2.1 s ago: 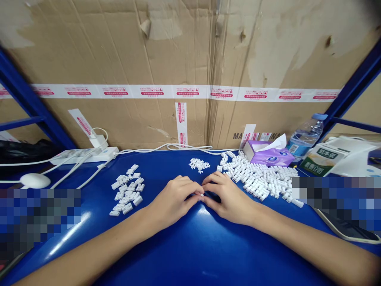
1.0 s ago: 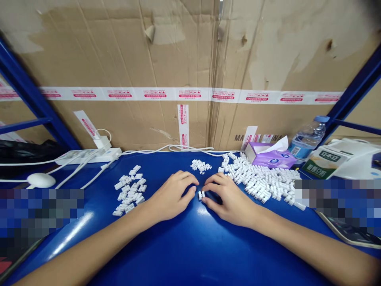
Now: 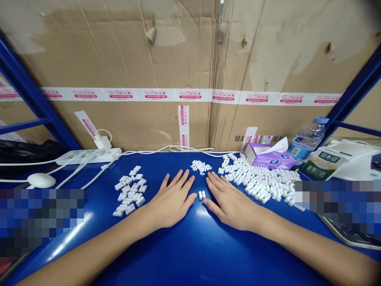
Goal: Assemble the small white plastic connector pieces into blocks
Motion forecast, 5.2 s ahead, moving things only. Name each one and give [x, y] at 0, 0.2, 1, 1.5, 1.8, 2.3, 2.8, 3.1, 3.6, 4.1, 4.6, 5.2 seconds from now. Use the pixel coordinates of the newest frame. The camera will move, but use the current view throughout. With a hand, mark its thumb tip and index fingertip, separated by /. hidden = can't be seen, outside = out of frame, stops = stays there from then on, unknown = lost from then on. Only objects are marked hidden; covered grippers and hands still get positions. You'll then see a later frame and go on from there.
white plastic connector block: hidden hidden hidden hidden hidden hidden hidden hidden [181, 185] [190, 190] [200, 196] [198, 194]
left hand: [196, 194]/[195, 178] [196, 194]/[195, 178] [196, 195]/[195, 179] [196, 195]/[194, 178] [188, 185]/[188, 175] [155, 176]/[160, 169] [146, 172]/[156, 167] [149, 170]/[158, 165] [181, 184]/[190, 184] [192, 191]/[196, 184] [199, 200]/[204, 187] [196, 196]/[201, 188]

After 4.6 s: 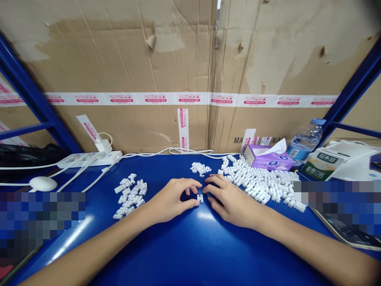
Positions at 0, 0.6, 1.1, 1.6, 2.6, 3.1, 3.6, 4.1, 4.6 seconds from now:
tiny white plastic insert: hidden hidden [204, 187] [203, 192] [200, 199] [200, 200] hidden hidden hidden
left hand: [199, 202]/[204, 189] [196, 198]/[201, 190] [197, 200]/[201, 193] [199, 204]/[203, 197] [199, 205]/[206, 195] [198, 206]/[204, 197] [199, 206]/[203, 197] [198, 205]/[206, 195] [198, 206]/[202, 198]
right hand: [211, 198]/[202, 196] [204, 205]/[200, 180] [213, 190]/[202, 191] [211, 191]/[203, 194] [206, 199]/[199, 205] [207, 200]/[198, 208] [207, 204]/[197, 211] [203, 205]/[200, 203] [203, 203]/[201, 204]

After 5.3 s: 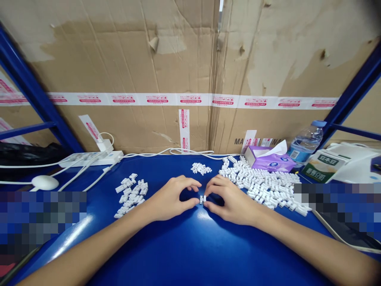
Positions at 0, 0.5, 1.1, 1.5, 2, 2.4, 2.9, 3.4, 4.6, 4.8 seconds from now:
tiny white plastic insert: hidden hidden hidden [188, 181] [188, 178] [188, 177] [188, 178] [197, 194] [201, 198] [202, 199]
left hand: [197, 200]/[202, 189] [195, 193]/[197, 176] [195, 189]/[198, 178] [188, 179]/[193, 182] [186, 176]/[193, 176] [186, 176]/[194, 177] [187, 177]/[193, 177] [196, 194]/[199, 196] [202, 200]/[202, 203] [204, 201]/[203, 204]
right hand: [205, 204]/[205, 201] [205, 204]/[199, 187] [205, 204]/[199, 187] [205, 204]/[199, 187] [205, 205]/[199, 188] [205, 204]/[199, 188] [205, 204]/[199, 188] [206, 204]/[202, 196] [205, 204]/[202, 200] [206, 204]/[203, 200]

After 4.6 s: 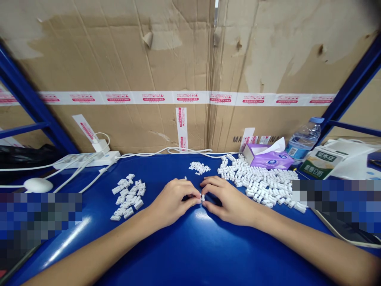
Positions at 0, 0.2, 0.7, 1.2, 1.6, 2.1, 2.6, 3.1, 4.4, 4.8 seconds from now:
left hand: [201, 199]/[201, 202] [203, 200]/[202, 204] [201, 198]/[202, 200] [189, 183]/[186, 188] [193, 192]/[196, 179] [191, 191]/[191, 177] stops
right hand: [204, 203]/[201, 199] [204, 203]/[202, 200] [204, 203]/[200, 198] [204, 203]/[201, 199] [204, 203]/[198, 190] [202, 204]/[202, 181] [201, 204]/[202, 181] [203, 203]/[201, 181] [200, 209]/[203, 179] [200, 210]/[203, 181]

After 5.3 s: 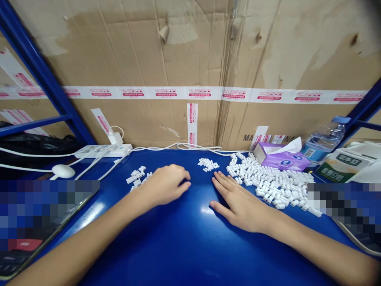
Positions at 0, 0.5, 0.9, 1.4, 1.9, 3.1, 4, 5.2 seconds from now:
white plastic connector block: hidden hidden hidden [175, 191] [201, 191] stops
tiny white plastic insert: hidden hidden hidden hidden hidden hidden [208, 169] [214, 183]
right hand: [209, 204]/[211, 178] [210, 204]/[211, 178] [209, 204]/[211, 178] [209, 204]/[211, 178] [210, 203]/[211, 178] [219, 177]/[212, 178] [213, 169]/[207, 170] [217, 184]/[206, 183]

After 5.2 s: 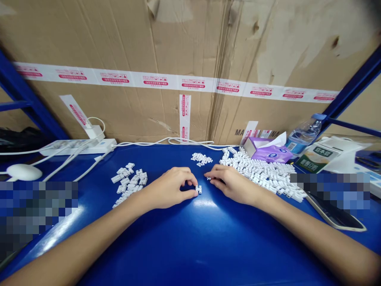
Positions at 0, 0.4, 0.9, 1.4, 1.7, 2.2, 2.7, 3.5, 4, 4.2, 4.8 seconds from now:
white plastic connector block: [198, 189] [200, 191] [203, 193] [204, 196] stops
tiny white plastic insert: [209, 179] [208, 183] [205, 190] [208, 197] [209, 196] [206, 194] stops
left hand: [198, 194]/[198, 190] [200, 194]/[199, 190] [201, 196]/[202, 193] stops
right hand: [211, 179]/[201, 179] [210, 183]/[204, 186] [208, 188]/[205, 192] [208, 194]/[206, 199] [207, 193]/[205, 200] [205, 191]/[205, 199] [206, 190]/[206, 198] [205, 191]/[203, 199] [205, 191]/[204, 196] [205, 192]/[205, 197] [207, 192]/[202, 196]

